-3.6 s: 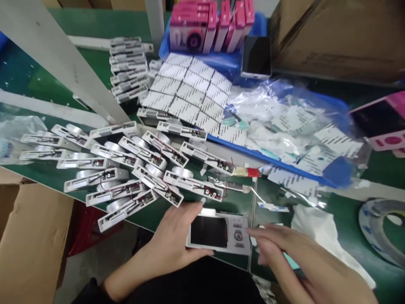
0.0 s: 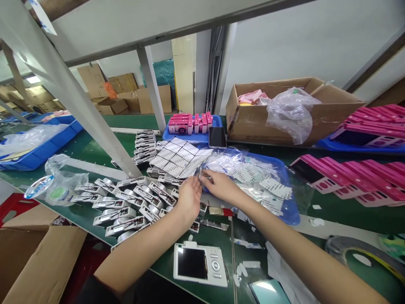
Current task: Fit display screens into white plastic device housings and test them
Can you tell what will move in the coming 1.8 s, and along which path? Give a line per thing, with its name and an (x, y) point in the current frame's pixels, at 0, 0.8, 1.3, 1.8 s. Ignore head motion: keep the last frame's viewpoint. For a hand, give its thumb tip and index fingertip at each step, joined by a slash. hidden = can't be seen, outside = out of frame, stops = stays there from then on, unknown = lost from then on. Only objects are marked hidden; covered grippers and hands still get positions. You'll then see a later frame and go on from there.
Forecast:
black-framed screen cover: (205, 173) (236, 167) (229, 248) outside
left hand: (190, 170)/(193, 171) (199, 173)/(202, 174) (188, 257)/(174, 213) outside
right hand: (196, 179)/(198, 174) (239, 157)/(237, 161) (220, 218)/(221, 235) outside

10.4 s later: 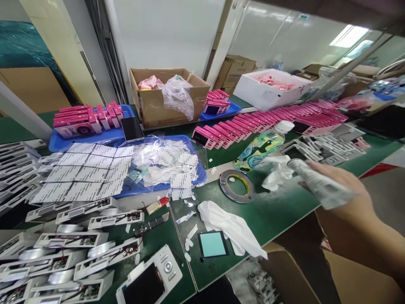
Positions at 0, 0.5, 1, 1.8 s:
black-framed screen cover: hidden hidden outside (287, 231)
silver glue tube: (323, 185) (328, 184) (336, 184) (352, 176)
crumpled white wiping cloth: (277, 171) (271, 187) (263, 212) (297, 210)

